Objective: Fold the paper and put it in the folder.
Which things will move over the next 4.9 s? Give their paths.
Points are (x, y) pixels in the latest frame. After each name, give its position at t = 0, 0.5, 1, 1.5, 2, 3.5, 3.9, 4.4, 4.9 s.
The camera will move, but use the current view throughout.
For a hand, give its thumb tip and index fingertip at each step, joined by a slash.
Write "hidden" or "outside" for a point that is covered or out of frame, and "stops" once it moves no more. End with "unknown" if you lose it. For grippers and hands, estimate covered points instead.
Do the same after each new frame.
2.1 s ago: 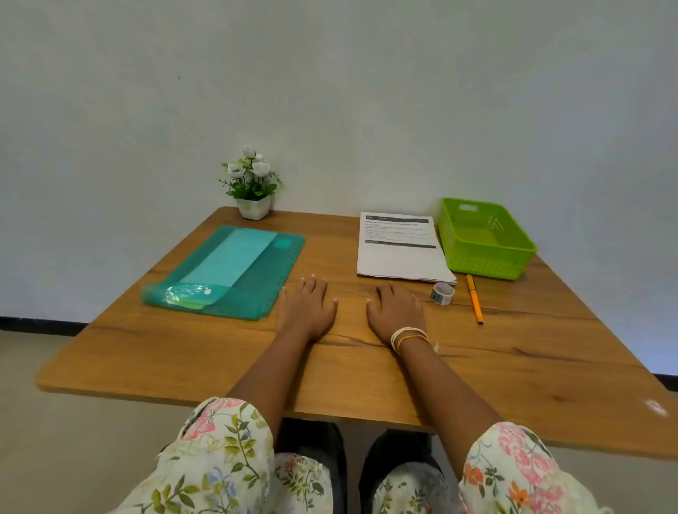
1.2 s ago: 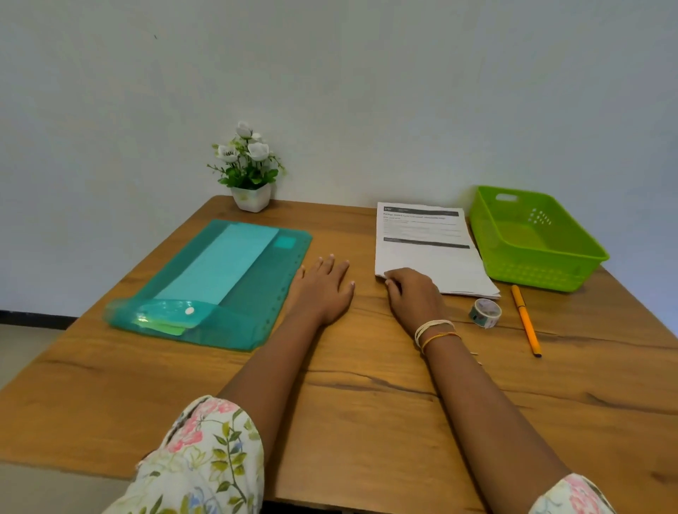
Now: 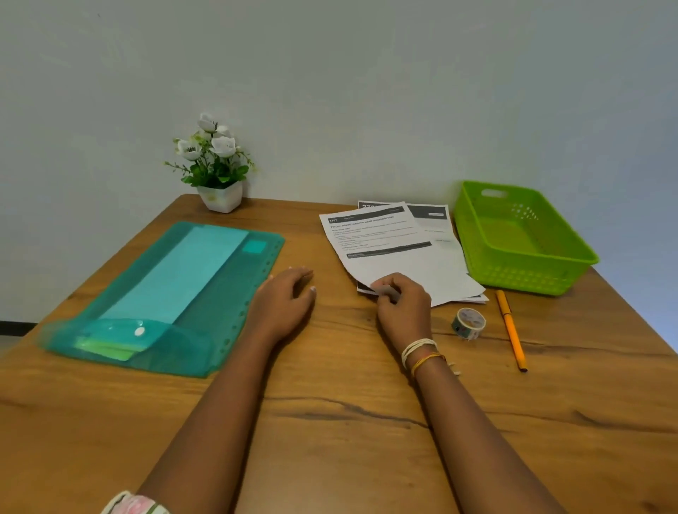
white printed paper sheet: (394, 254) (337, 302) (337, 327) (351, 332) (370, 333) (393, 329) (377, 328) (353, 330) (336, 332)
left hand: (314, 285)/(311, 264) (238, 256)/(253, 269) (240, 325)/(233, 292) (246, 315)/(237, 286) (297, 349)/(293, 325) (343, 348)/(349, 328) (332, 342)/(313, 322) (315, 346)/(312, 375) (307, 326)/(309, 305)
right hand: (386, 293)/(372, 285) (400, 339)/(389, 343) (359, 340)/(369, 336) (307, 357)/(315, 323) (341, 340)/(334, 326) (335, 337)/(362, 297) (391, 347)/(388, 311) (327, 363)/(348, 343) (370, 353)/(381, 315)

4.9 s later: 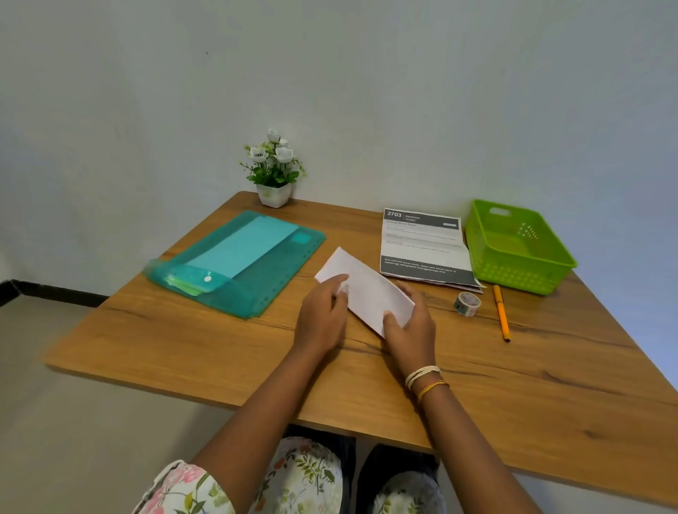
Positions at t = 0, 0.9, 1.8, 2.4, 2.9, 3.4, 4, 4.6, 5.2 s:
white printed paper sheet: (366, 291) (367, 313) (378, 308) (409, 291) (399, 287) stops
teal plastic folder: (239, 263) (239, 263) (239, 263) (239, 263) (288, 264) (298, 265) (304, 263) (303, 264) (301, 268)
white envelope with yellow flap: (238, 252) (238, 252) (238, 252) (238, 252) (277, 260) (283, 259) (293, 259) stops
left hand: (344, 285)/(346, 273) (359, 311)/(358, 285) (349, 312)/(343, 282) (303, 294)/(294, 264) (360, 283)/(352, 276) (273, 286)/(274, 273) (276, 278)/(275, 264) (273, 273)/(273, 261) (272, 303)/(277, 283)
right hand: (389, 309)/(399, 283) (365, 318)/(369, 292) (375, 319)/(382, 293) (363, 300)/(358, 296) (365, 299)/(361, 296) (369, 299)/(363, 292) (302, 307)/(308, 273) (317, 309)/(316, 305) (322, 330)/(327, 315)

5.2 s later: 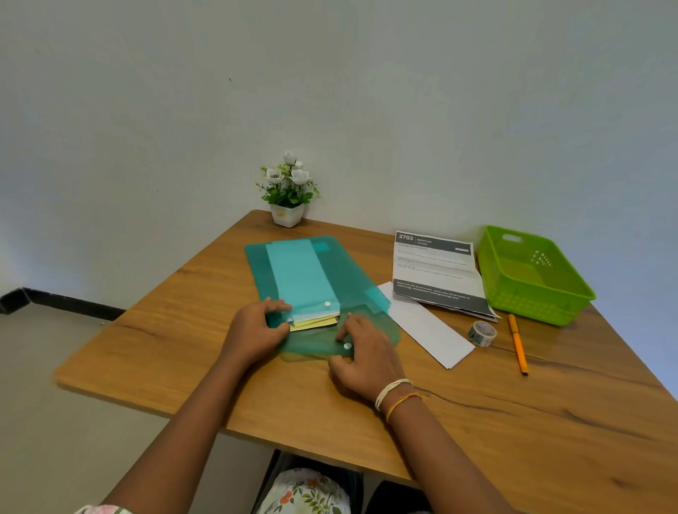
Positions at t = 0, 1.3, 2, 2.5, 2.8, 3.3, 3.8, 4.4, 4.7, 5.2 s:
teal plastic folder: (314, 290) (322, 289) (319, 278) (317, 284) (317, 276) (315, 275) (289, 272) stops
white envelope with yellow flap: (302, 281) (311, 280) (389, 270) (373, 268) (319, 297) (316, 283) (355, 294) (359, 293) (348, 293) (351, 290)
left hand: (284, 325)/(289, 305) (285, 310)/(286, 299) (284, 297)/(293, 314) (287, 297)/(291, 310) (290, 314)/(282, 289) (308, 323)/(313, 311) (289, 311)/(268, 297) (347, 297)/(343, 304) (361, 279)/(386, 297) (361, 284)/(384, 293)
right hand: (334, 357)/(340, 341) (336, 322)/(341, 323) (440, 247)/(440, 236) (445, 281)/(462, 261) (358, 327)/(365, 313) (331, 322)/(336, 303) (380, 329)/(386, 314) (375, 329)/(381, 311) (371, 335)/(371, 309) (377, 315)/(369, 305)

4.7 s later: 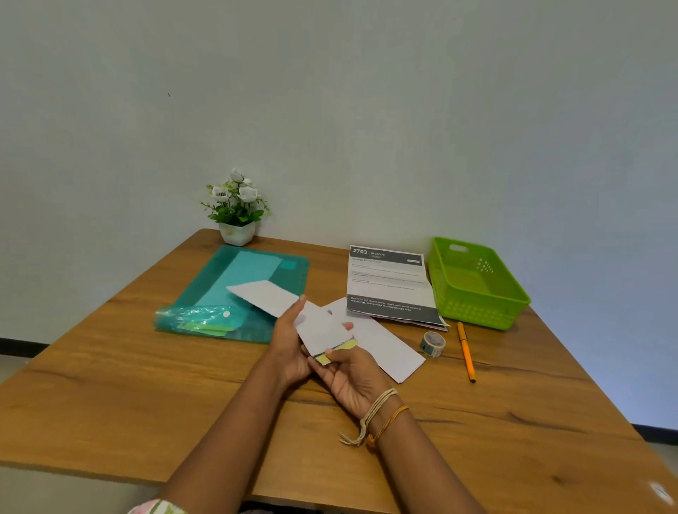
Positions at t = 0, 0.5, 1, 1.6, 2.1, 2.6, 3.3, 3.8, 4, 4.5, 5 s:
white printed paper sheet: (379, 340) (379, 340) (379, 340) (379, 340) (360, 326) (367, 351) (398, 396) (371, 394) (371, 388) (353, 391) (335, 367)
white envelope with yellow flap: (297, 314) (299, 311) (305, 315) (291, 321) (284, 323) (287, 324) (277, 315) (283, 318) stops
left hand: (311, 298)/(338, 314) (310, 303)/(335, 311) (299, 297)/(331, 309) (293, 297)/(305, 293) (273, 297)/(298, 297) (271, 296)/(302, 296) (265, 292)/(294, 296) (271, 293)/(303, 299) (270, 294)/(303, 298) (274, 294)/(305, 301) (277, 293)/(305, 300)
right hand: (322, 356)/(322, 329) (327, 334)/(320, 325) (310, 339)/(318, 328) (318, 344)/(320, 339) (357, 340)/(378, 325) (353, 341)/(361, 337) (385, 392)/(375, 375) (356, 387)/(352, 387) (355, 382)/(353, 383) (333, 372)/(339, 371) (337, 364)/(345, 369)

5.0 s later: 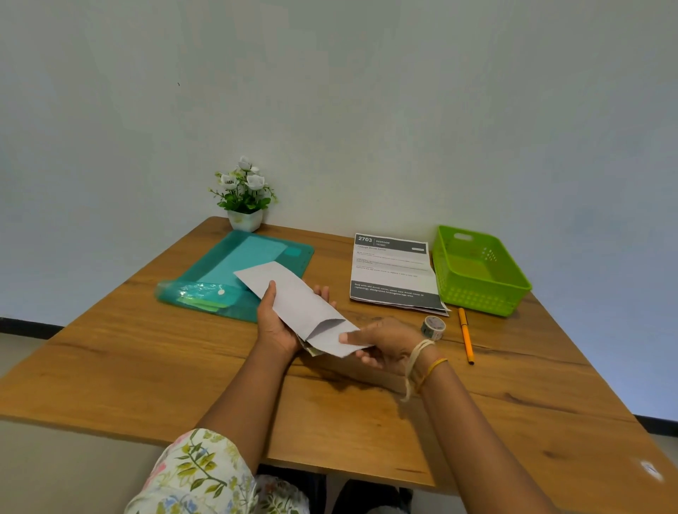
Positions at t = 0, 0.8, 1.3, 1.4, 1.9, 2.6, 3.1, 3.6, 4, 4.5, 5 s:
white printed paper sheet: (335, 339) (325, 330) hidden hidden hidden hidden hidden hidden hidden hidden hidden
white envelope with yellow flap: (290, 300) (292, 302) (337, 296) (335, 300) (336, 302) (336, 304) (330, 302) (329, 292) (326, 278) (336, 330) (345, 335)
left hand: (282, 276)/(310, 284) (283, 277)/(311, 285) (334, 308)/(323, 293) (330, 315)/(305, 287) (324, 314)/(325, 306) (334, 336)/(337, 333) (344, 344)/(341, 329) (325, 330)/(329, 313) (281, 302)/(290, 303) (280, 325)/(284, 324) (292, 322)/(281, 317)
right hand: (339, 343)/(346, 348) (325, 328)/(349, 322) (360, 324)/(366, 319) (355, 329)/(367, 316) (354, 341)/(354, 335) (350, 343)/(350, 343) (360, 338)/(357, 329) (346, 316)/(349, 306) (347, 309)/(344, 307) (375, 329)/(376, 318) (371, 334)/(381, 323)

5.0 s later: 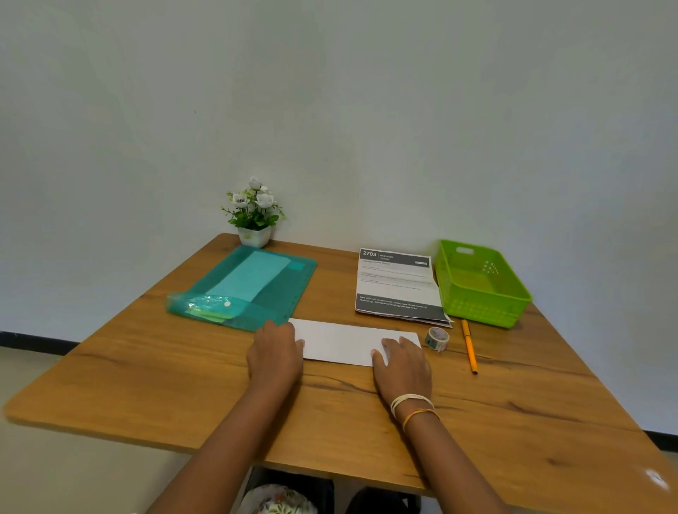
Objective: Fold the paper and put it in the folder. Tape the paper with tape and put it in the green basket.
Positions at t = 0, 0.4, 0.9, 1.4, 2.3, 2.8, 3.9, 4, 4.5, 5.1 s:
small tape roll: (436, 339) (436, 339) (431, 333) (376, 330) (366, 330) (368, 328) (386, 339) (397, 338) (431, 332) (431, 331)
small piece of tape: hidden hidden hidden hidden hidden hidden (409, 322) (429, 321) (450, 332) (406, 344)
left hand: (300, 333)/(290, 328) (364, 347)/(347, 330) (372, 346)/(369, 329) (390, 346)/(376, 317) (374, 339)/(371, 325) (373, 337)/(373, 323) (393, 353)/(389, 338) (404, 350)/(401, 336) (436, 345)/(431, 329) (391, 348)/(390, 333)
right hand: (377, 345)/(387, 334) (402, 349)/(399, 338) (430, 348)/(430, 333) (381, 327)/(377, 335) (373, 332)/(378, 316) (377, 328)/(375, 318) (414, 326)/(413, 324) (433, 326)/(431, 327) (451, 336)/(451, 339) (412, 353)/(408, 347)

